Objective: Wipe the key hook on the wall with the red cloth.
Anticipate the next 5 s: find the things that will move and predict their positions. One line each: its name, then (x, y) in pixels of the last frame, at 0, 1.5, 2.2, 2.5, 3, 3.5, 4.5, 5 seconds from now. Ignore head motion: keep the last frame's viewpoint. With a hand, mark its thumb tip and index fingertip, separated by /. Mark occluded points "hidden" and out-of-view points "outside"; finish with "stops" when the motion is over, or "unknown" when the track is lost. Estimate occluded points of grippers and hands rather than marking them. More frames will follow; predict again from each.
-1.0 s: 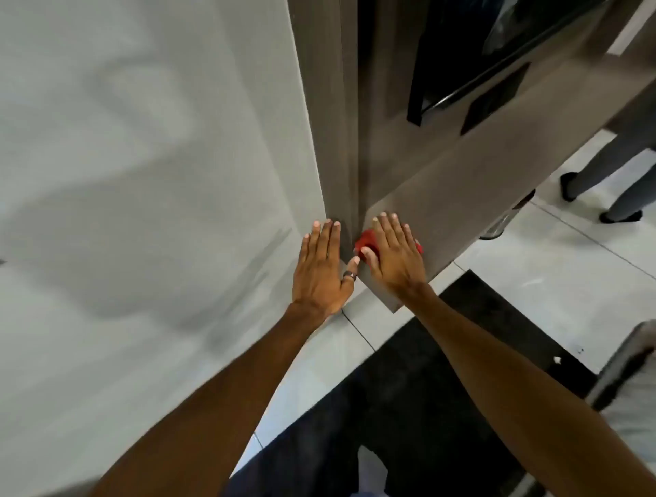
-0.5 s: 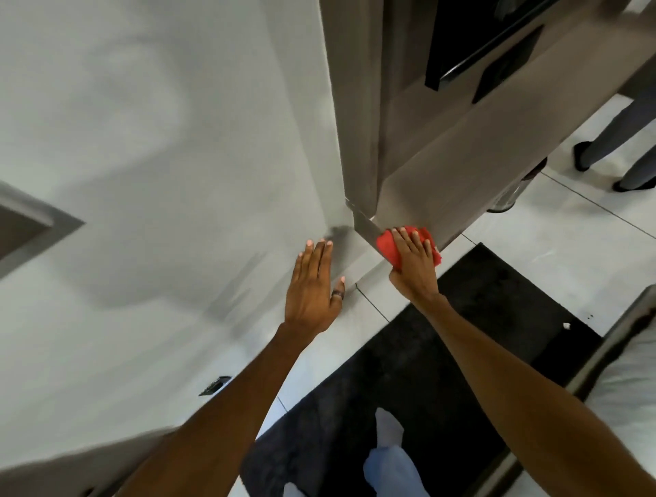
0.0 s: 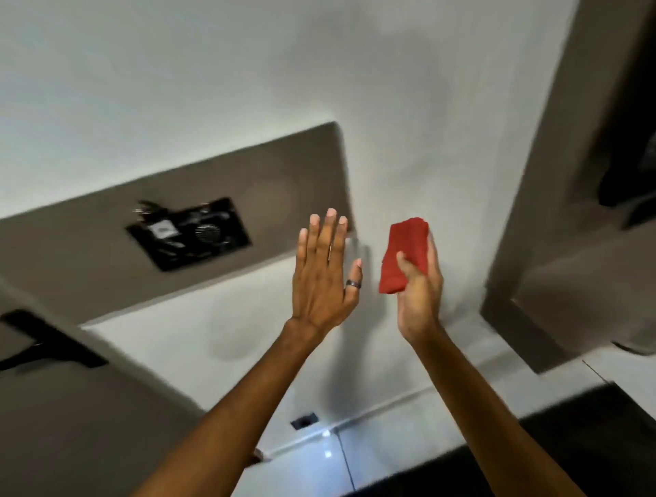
red cloth: (405, 254) (202, 218) (207, 215) (197, 209) (221, 206) (213, 220) (222, 229) (211, 222)
left hand: (354, 256)/(335, 215) (115, 238)/(70, 207) (117, 239)/(76, 207) stops
right hand: (394, 251)/(423, 225) (182, 237)/(180, 209) (183, 230)/(182, 202) (172, 224)/(169, 198) (196, 212)/(196, 194) (189, 234)/(187, 211) (203, 241)/(199, 219) (187, 235)/(187, 209)

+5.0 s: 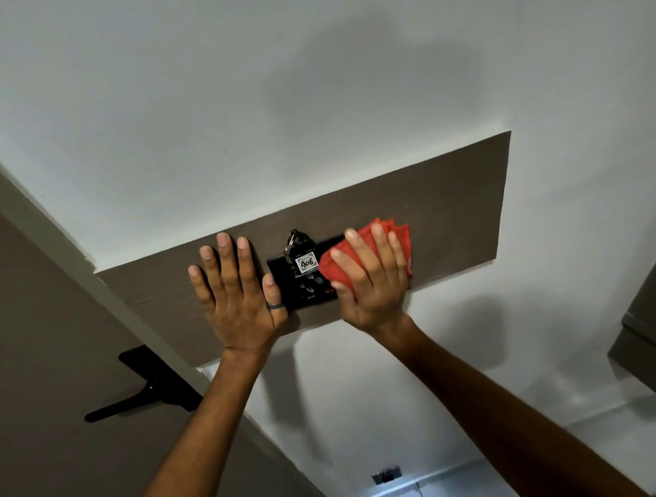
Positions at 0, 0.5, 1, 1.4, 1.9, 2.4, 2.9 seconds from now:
red cloth: (366, 254) (365, 248) (367, 273) (325, 280) (305, 282) (356, 246) (477, 331)
left hand: (260, 273)/(229, 239) (262, 276)/(233, 243) (260, 274)/(232, 239) (257, 277)/(231, 241) (257, 278)/(228, 242) (256, 280)/(233, 242) (385, 334)/(374, 300)
right hand: (339, 269)/(338, 240) (336, 268)/(330, 242) (337, 290)/(332, 265) (290, 295)/(289, 265) (277, 289)/(278, 256) (326, 257)/(330, 223) (484, 301)/(477, 295)

